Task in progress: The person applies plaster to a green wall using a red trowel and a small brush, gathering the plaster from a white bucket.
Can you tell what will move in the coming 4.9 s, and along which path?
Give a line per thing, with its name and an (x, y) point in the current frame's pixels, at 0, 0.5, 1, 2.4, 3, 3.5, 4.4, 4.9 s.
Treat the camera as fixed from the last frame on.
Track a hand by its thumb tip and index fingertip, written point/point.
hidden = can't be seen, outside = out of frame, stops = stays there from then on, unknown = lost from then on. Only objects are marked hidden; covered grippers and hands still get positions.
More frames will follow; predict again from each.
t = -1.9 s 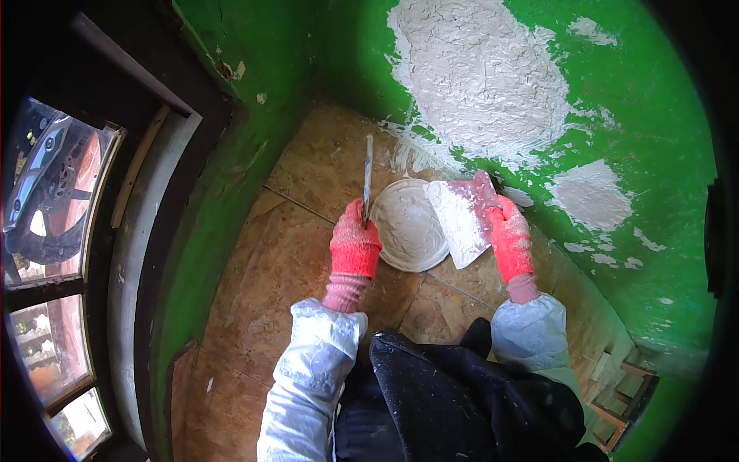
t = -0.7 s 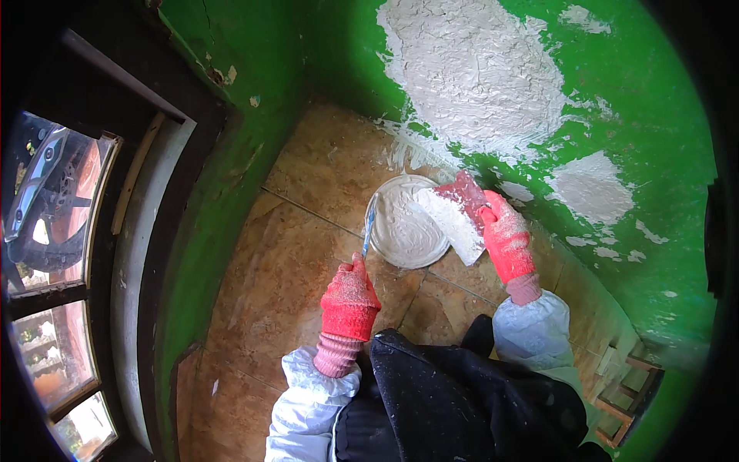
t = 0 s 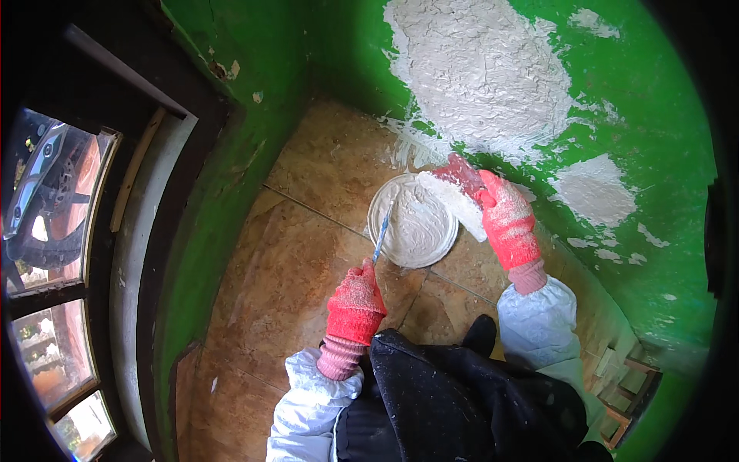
red plaster trowel: (457, 193) (427, 176) (455, 198) (446, 215) (431, 237) (429, 239) (421, 209) (454, 207)
small thin blue-and-white brush: (382, 232) (382, 232) (376, 258) (382, 248) (400, 249) (397, 248) (395, 194) (428, 203)
left hand: (374, 280)/(369, 262) (374, 286)/(369, 263) (379, 296)/(368, 279) (386, 290)/(376, 272) (400, 290)/(389, 269) (389, 293)/(383, 274) (391, 231)/(383, 215) (416, 250)/(410, 230)
right hand: (487, 194)/(486, 175) (461, 191)/(454, 176) (482, 188)/(484, 175) (471, 205)/(472, 194) (453, 231)/(449, 218) (461, 252)/(448, 225) (440, 241)/(426, 224) (475, 244)/(465, 226)

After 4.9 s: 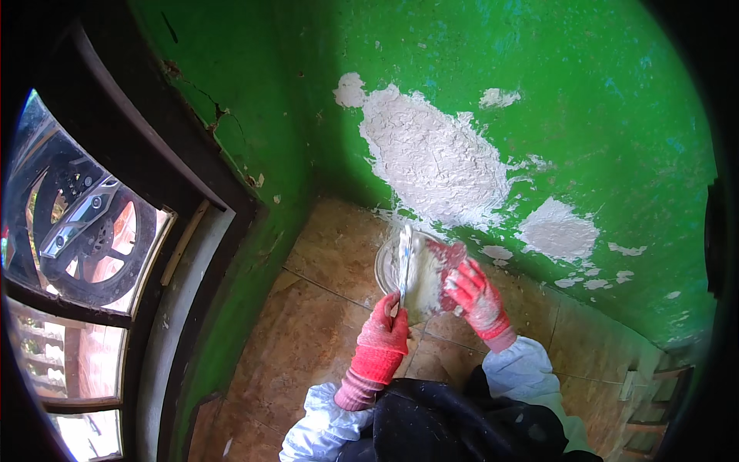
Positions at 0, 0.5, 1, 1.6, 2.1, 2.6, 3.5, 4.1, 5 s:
red plaster trowel: (435, 275) (457, 198) (467, 192) (478, 176) (479, 182) (471, 233) (415, 179) (415, 169) (409, 196)
small thin blue-and-white brush: (404, 273) (399, 282) (398, 291) (401, 292) (394, 294) (389, 292) (342, 296) stops
left hand: (401, 311)/(397, 296) (404, 312)/(403, 301) (406, 314)/(403, 307) (408, 313)/(404, 307) (405, 315)/(397, 303) (412, 317)/(394, 298) (427, 219)/(435, 224) (441, 220)/(436, 216) (416, 227)/(427, 244)
right hand: (458, 303)/(446, 289) (483, 224)/(478, 210) (500, 217)/(497, 212) (504, 200)/(503, 190) (507, 203)/(508, 195) (506, 263)/(503, 240) (446, 182)/(445, 182) (448, 168)/(456, 169) (460, 203)/(438, 188)

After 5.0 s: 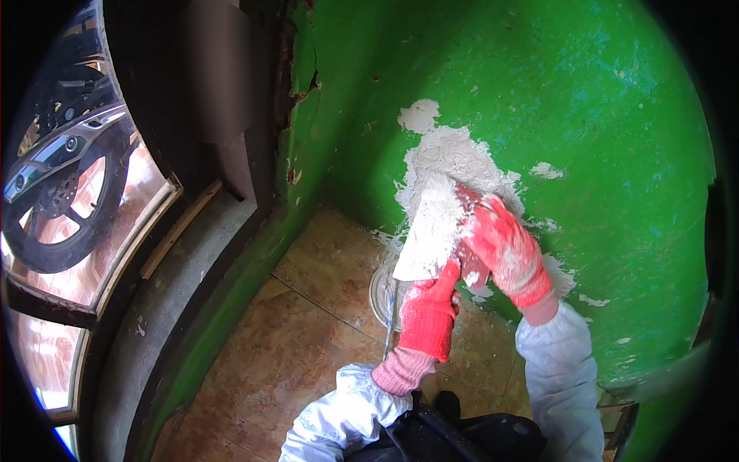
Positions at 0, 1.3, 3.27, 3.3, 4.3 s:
red plaster trowel: (442, 231) (465, 128) (461, 133) (461, 131) (439, 207)
left hand: (448, 262)/(451, 278) (458, 287)/(465, 295) unknown
right hand: (483, 246)/(470, 229) (476, 158)/(492, 160) (474, 163)/(481, 162) (475, 161)/(481, 160) (448, 242)/(434, 221)

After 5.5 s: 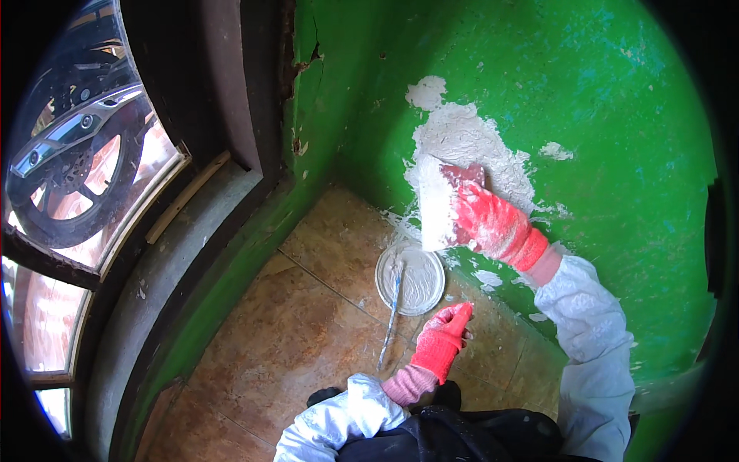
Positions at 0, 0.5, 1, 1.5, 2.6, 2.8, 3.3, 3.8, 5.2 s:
red plaster trowel: (446, 202) (444, 211) (446, 225) (519, 211) (500, 224) (476, 233) (440, 293) (450, 311) (408, 270)
left hand: (467, 306)/(468, 310) (467, 310)/(471, 319) (464, 318)/(466, 329) (468, 320)/(469, 328) (466, 327)/(466, 337) (447, 333)/(443, 334) (393, 337)/(382, 331) (393, 353)/(379, 337) (400, 352)/(386, 335)
right hand: (473, 237)/(456, 211) (468, 239)/(453, 216) (464, 243)/(463, 227) (520, 235)/(526, 231) (509, 245)/(512, 243) (493, 254)/(496, 244) (467, 311)/(461, 297) (478, 322)/(466, 311) (431, 282)/(428, 272)

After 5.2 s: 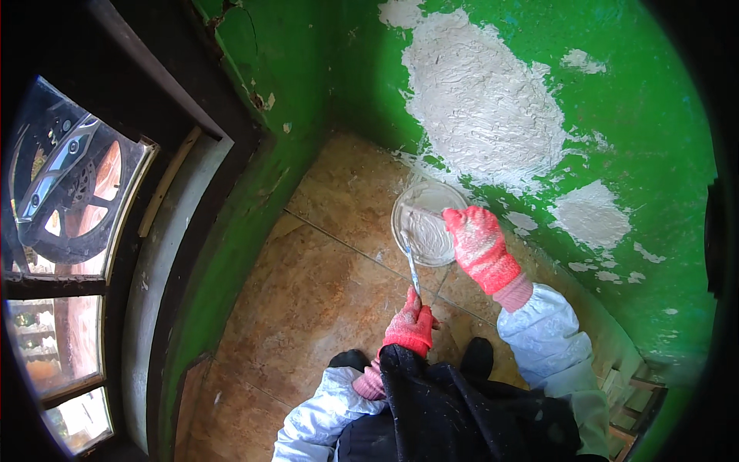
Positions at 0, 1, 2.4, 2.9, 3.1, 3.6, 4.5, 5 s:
red plaster trowel: (430, 216) (446, 197) (431, 242) (474, 262) (451, 260) (453, 234) (456, 230) (440, 252)
small thin blue-and-white brush: (412, 269) (417, 270) (402, 266) (398, 244) (400, 251) (402, 263) (403, 274) (402, 274)
left hand: (426, 309)/(412, 289) (428, 307)/(412, 288) (416, 311)/(403, 286) (401, 292)/(389, 267) (403, 297)/(390, 271) (409, 311)/(395, 285) (415, 325)/(397, 299) (413, 325)/(395, 298)
right hand: (457, 229)/(452, 217) (463, 217)/(462, 209) (467, 246)/(462, 238) (494, 244)/(496, 234) (477, 243)/(478, 237) (482, 222)/(484, 214) (477, 221)/(476, 213) (465, 237)/(467, 228)

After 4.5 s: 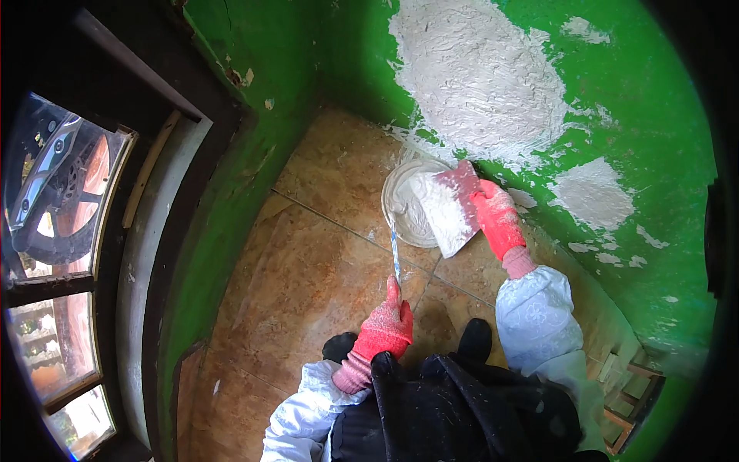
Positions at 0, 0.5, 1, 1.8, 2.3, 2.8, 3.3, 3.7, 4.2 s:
red plaster trowel: (449, 207) (434, 230) (431, 242) (428, 242) (460, 223) (541, 132) (567, 138) (566, 126) (576, 135)
small thin blue-and-white brush: (395, 254) (393, 253) (403, 252) (402, 250) (402, 232) (416, 240) (410, 241) stops
left hand: (408, 307)/(389, 279) (407, 307)/(388, 279) (415, 307)/(395, 278) (411, 300)/(398, 274) (413, 300)/(398, 264) (420, 292)/(410, 264) (418, 285)/(405, 262) (417, 284)/(406, 259) (417, 283)/(394, 259)
right hand: (471, 197)/(471, 189) (459, 215)/(461, 205) (454, 235)/(451, 224) (447, 245)/(440, 232) (477, 243)/(476, 221) (545, 172)/(547, 152) (564, 166)/(564, 158) (572, 165)/(571, 157) (577, 168)/(573, 164)

